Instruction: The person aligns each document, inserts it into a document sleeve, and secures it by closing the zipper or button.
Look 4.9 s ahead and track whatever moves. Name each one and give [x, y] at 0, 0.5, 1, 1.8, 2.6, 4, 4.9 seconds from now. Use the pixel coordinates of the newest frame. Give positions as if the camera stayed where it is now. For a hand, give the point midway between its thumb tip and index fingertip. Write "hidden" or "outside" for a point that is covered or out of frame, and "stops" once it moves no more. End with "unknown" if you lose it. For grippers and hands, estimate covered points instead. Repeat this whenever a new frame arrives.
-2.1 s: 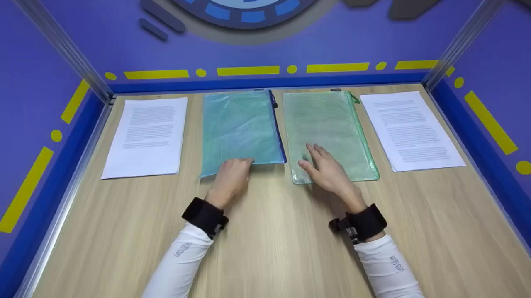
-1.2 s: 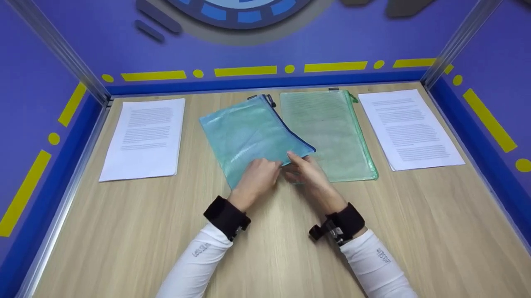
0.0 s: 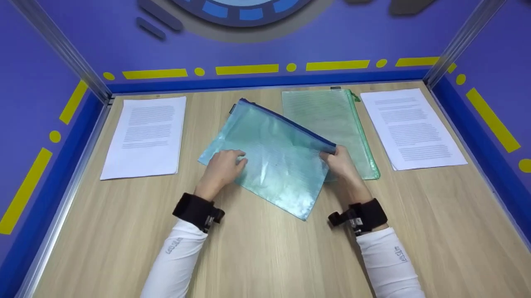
blue mesh zipper pouch: [269, 156] [271, 167] [270, 175] [274, 172] [279, 173] stops
left hand: [250, 160] [225, 144] [219, 137] [231, 141] [242, 143] [251, 147] [252, 147]
right hand: [324, 158] [326, 162] [323, 164] [327, 157] [333, 141] [265, 150] [260, 150]

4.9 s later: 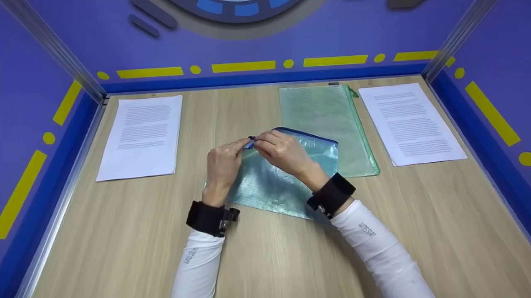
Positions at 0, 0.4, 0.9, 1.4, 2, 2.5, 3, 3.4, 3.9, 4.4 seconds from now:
left hand: [250, 146] [250, 146] [250, 146] [248, 146] [245, 145] [245, 145] [242, 145] [240, 145] [230, 143] [228, 143]
right hand: [258, 148] [261, 147] [268, 142] [279, 137] [290, 133] [301, 131] [313, 131] [325, 130] [339, 132] [345, 133]

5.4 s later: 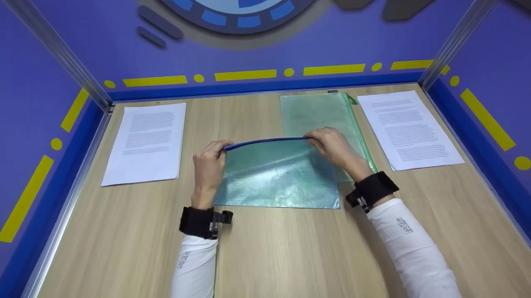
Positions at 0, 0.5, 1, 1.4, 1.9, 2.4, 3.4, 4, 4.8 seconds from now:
blue mesh zipper pouch: [279, 173] [277, 178] [270, 158] [271, 139] [274, 141] [271, 148] [250, 151] [242, 149] [243, 149]
left hand: [232, 148] [230, 144] [222, 143] [234, 150] [246, 164] [241, 170] [215, 170] [207, 166] [236, 177]
right hand: [308, 142] [310, 144] [319, 142] [321, 141] [317, 145] [312, 148] [294, 159] [283, 169] [276, 186]

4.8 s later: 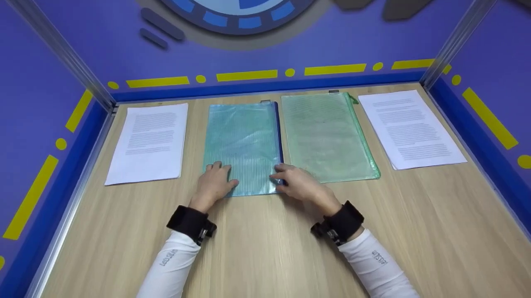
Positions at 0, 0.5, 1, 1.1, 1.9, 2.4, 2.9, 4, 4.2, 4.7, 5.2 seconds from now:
printed white paper document: [150, 143] [150, 143] [150, 143] [150, 143] [154, 146] [160, 149] [160, 150] [163, 149] [163, 148] [165, 148] [170, 146]
left hand: [237, 176] [228, 173] [198, 170] [193, 169] [196, 177] [195, 176] [163, 170] [150, 179] [150, 178] [147, 174] [149, 179]

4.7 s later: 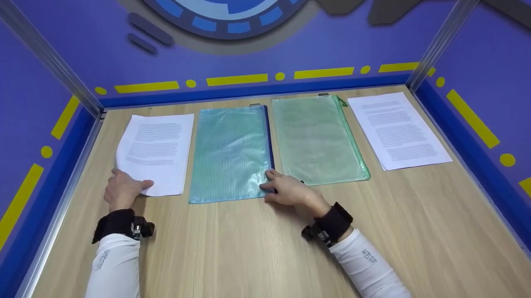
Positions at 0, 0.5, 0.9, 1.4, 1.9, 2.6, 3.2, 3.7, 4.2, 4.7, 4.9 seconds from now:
printed white paper document: [155, 154] [160, 152] [158, 146] [158, 126] [201, 118] [245, 117] [267, 123] [269, 122] [262, 128] [268, 132] [271, 133]
left hand: [137, 180] [139, 186] [135, 179] [139, 166] [175, 156] [218, 155] [239, 159] [237, 156] [237, 155] [244, 158] [248, 158]
right hand: [265, 195] [265, 195] [265, 195] [265, 191] [266, 179] [276, 154] [287, 152] [294, 152] [292, 154] [296, 149] [300, 149]

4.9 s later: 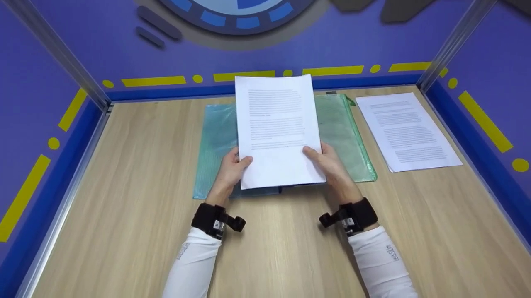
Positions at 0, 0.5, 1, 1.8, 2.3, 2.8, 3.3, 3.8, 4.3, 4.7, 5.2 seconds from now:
blue mesh zipper pouch: [238, 150] [238, 150] [238, 150] [235, 150] [224, 150] [215, 152] stops
printed white paper document: [278, 131] [281, 131] [289, 125] [301, 125] stops
left hand: [253, 155] [257, 158] [248, 163] [237, 172] [225, 173] [217, 170] [244, 162] [255, 168] stops
right hand: [307, 148] [310, 149] [318, 147] [328, 146] stops

